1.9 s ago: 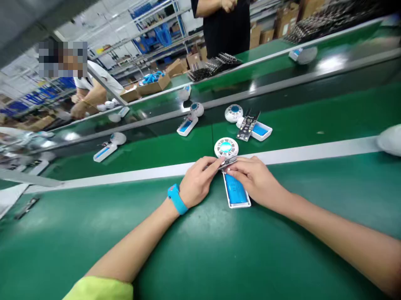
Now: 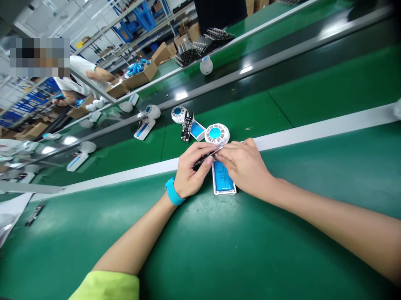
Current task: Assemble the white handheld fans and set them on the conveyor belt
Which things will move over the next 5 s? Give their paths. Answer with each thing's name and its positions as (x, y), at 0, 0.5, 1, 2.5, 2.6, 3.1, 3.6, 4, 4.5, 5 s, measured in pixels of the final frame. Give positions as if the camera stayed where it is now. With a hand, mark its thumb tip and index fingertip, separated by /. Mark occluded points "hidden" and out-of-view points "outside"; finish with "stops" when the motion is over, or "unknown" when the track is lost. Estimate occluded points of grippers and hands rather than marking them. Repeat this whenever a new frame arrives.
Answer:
white handheld fan with blue battery: (221, 158) (221, 158) (220, 158) (112, 136) stops
white handheld fan with blue battery: (189, 123) (189, 123) (189, 123) (178, 137) (203, 143) (209, 156) (209, 146) (214, 154) (221, 141) (222, 151)
left hand: (215, 158)/(221, 151) (210, 158)/(222, 150) (210, 159)/(223, 149) (169, 134)/(165, 125) (192, 137)/(187, 120) (208, 147)/(211, 145) (213, 151)/(213, 154) (218, 152)/(217, 153) (220, 146)/(219, 126) (213, 151)/(229, 139)
right hand: (220, 155)/(220, 167) (217, 156)/(226, 166) (216, 156)/(227, 166) (204, 141)/(213, 118) (195, 156)/(210, 123) (213, 164)/(214, 136) (220, 160)/(216, 148) (221, 153)/(219, 159) (226, 138)/(228, 146) (228, 144)/(233, 156)

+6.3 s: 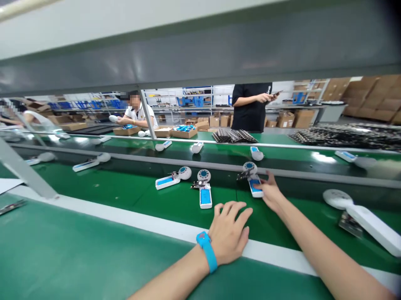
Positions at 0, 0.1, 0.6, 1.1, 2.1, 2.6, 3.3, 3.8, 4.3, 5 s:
white handheld fan with blue battery: (253, 180) (253, 196) (270, 247) (287, 263) (303, 263) (299, 263) (259, 191) stops
white handheld fan with blue battery: (362, 218) (362, 218) (362, 218) (362, 218) (362, 218) (362, 218) (266, 199) (254, 201) (301, 244) (278, 251)
left hand: (248, 229)/(253, 211) (244, 222)/(246, 200) (248, 229)/(257, 217) (263, 250)/(274, 234) (271, 252)/(285, 238) (269, 253)/(288, 243) (274, 219)/(266, 202) (232, 200)/(228, 195) (287, 239)/(288, 251) (267, 250)/(247, 246)
right hand: (253, 183)/(265, 168) (251, 200)/(261, 184) (271, 247)/(263, 236) (270, 245)/(267, 253) (282, 246)/(285, 265) (282, 247)/(282, 261) (307, 206)/(311, 195) (285, 225)/(277, 211) (274, 241)/(277, 221) (276, 267)/(270, 230)

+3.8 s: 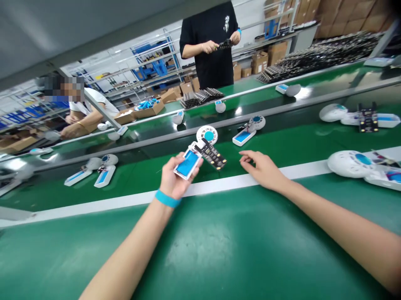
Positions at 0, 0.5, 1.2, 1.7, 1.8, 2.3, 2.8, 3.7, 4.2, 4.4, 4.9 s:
white handheld fan with blue battery: (196, 153) (233, 173) (217, 186) (215, 184) (214, 185) (223, 190) (225, 189) (158, 164) stops
white handheld fan with blue battery: (358, 117) (358, 117) (358, 117) (358, 117) (358, 117) (358, 117) (358, 117) (358, 117) (226, 153) (221, 168) (218, 180)
left hand: (187, 159)/(186, 157) (230, 172)/(236, 180) (221, 186)/(203, 189) (228, 190)/(226, 184) (226, 188)/(223, 181) (220, 188)/(220, 174) (219, 191)/(229, 179) (201, 168)/(199, 149) (233, 169)/(222, 146) (222, 166)/(220, 152) (219, 178)/(219, 173)
right hand: (240, 163)/(235, 155) (228, 178)/(232, 162) (230, 194)/(225, 171) (230, 182)/(228, 182) (227, 179)/(226, 183) (223, 185)/(227, 193) (225, 185)/(231, 194) (232, 137)/(228, 139) (231, 157)/(237, 138) (233, 166)/(239, 150) (230, 179)/(232, 164)

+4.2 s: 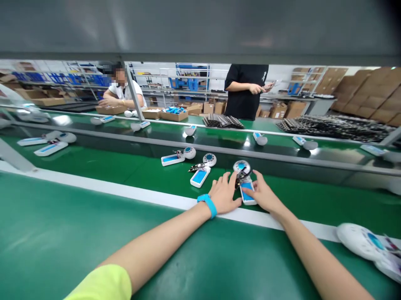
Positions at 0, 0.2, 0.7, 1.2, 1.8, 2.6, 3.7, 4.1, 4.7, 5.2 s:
white handheld fan with blue battery: (246, 183) (240, 195) (236, 206) (237, 206) (239, 215) (257, 212) (266, 215) (265, 215) (258, 215) (259, 220)
left hand: (240, 200)/(236, 174) (232, 193)/(233, 179) (226, 204)/(226, 199) (231, 205)/(230, 204) (222, 223)/(227, 218) (216, 215)/(232, 214) (217, 214)/(235, 214) (218, 213)/(234, 212) (213, 214)/(233, 214) (214, 215)/(235, 218)
right hand: (242, 188)/(251, 171) (244, 197)/(251, 183) (239, 210)/(242, 195) (235, 210)/(232, 209) (224, 214)/(223, 228) (232, 213)/(229, 224) (229, 211)/(230, 224) (230, 213)/(230, 226) (228, 212)/(226, 222) (229, 212)/(228, 223)

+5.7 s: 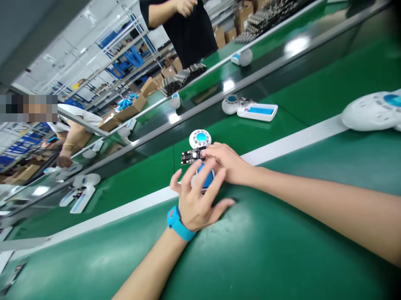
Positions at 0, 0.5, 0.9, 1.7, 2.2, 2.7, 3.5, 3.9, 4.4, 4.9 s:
white handheld fan with blue battery: (203, 160) (7, 245) stops
white handheld fan with blue battery: (249, 108) (223, 126) (208, 177) (183, 208) (171, 222) (176, 222) (178, 230) (182, 228) (185, 220) (183, 214)
left hand: (227, 192)/(222, 167) (203, 156)/(205, 143) (203, 168)/(209, 159) (198, 184)/(174, 160) (193, 196)/(184, 178) (188, 191)/(190, 178) (193, 208)/(201, 181) (197, 207)/(206, 183) (202, 204)/(204, 182) (199, 196)/(198, 178)
right hand: (206, 160)/(203, 166) (230, 135)/(236, 104) (221, 174)/(219, 141) (214, 214)/(199, 174) (205, 222)/(197, 219) (201, 190)/(205, 196) (207, 194)/(210, 199) (205, 195)/(210, 202) (206, 191)/(209, 198) (202, 186)/(203, 192)

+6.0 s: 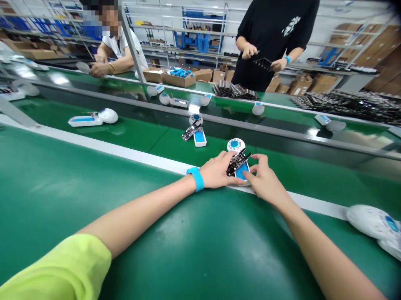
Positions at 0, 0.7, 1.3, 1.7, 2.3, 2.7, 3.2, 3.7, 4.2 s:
white handheld fan with blue battery: (239, 162) (237, 168) (245, 167) (240, 167) (242, 179) (246, 179) (250, 179) (247, 176) (245, 176)
left hand: (246, 185)/(239, 154) (230, 173)/(237, 156) (233, 164)/(239, 164) (225, 163)/(224, 163) (233, 173)/(235, 167) (231, 172)/(241, 169) (233, 175)/(240, 171) (233, 175)/(241, 169) (235, 178)/(242, 168)
right hand: (244, 171)/(249, 158) (241, 174)/(237, 174) (240, 174)/(238, 175) (233, 174)/(233, 173) (232, 178)/(230, 188) (238, 179)/(237, 187) (239, 181)/(240, 188) (238, 176)/(237, 183) (237, 174)/(239, 182)

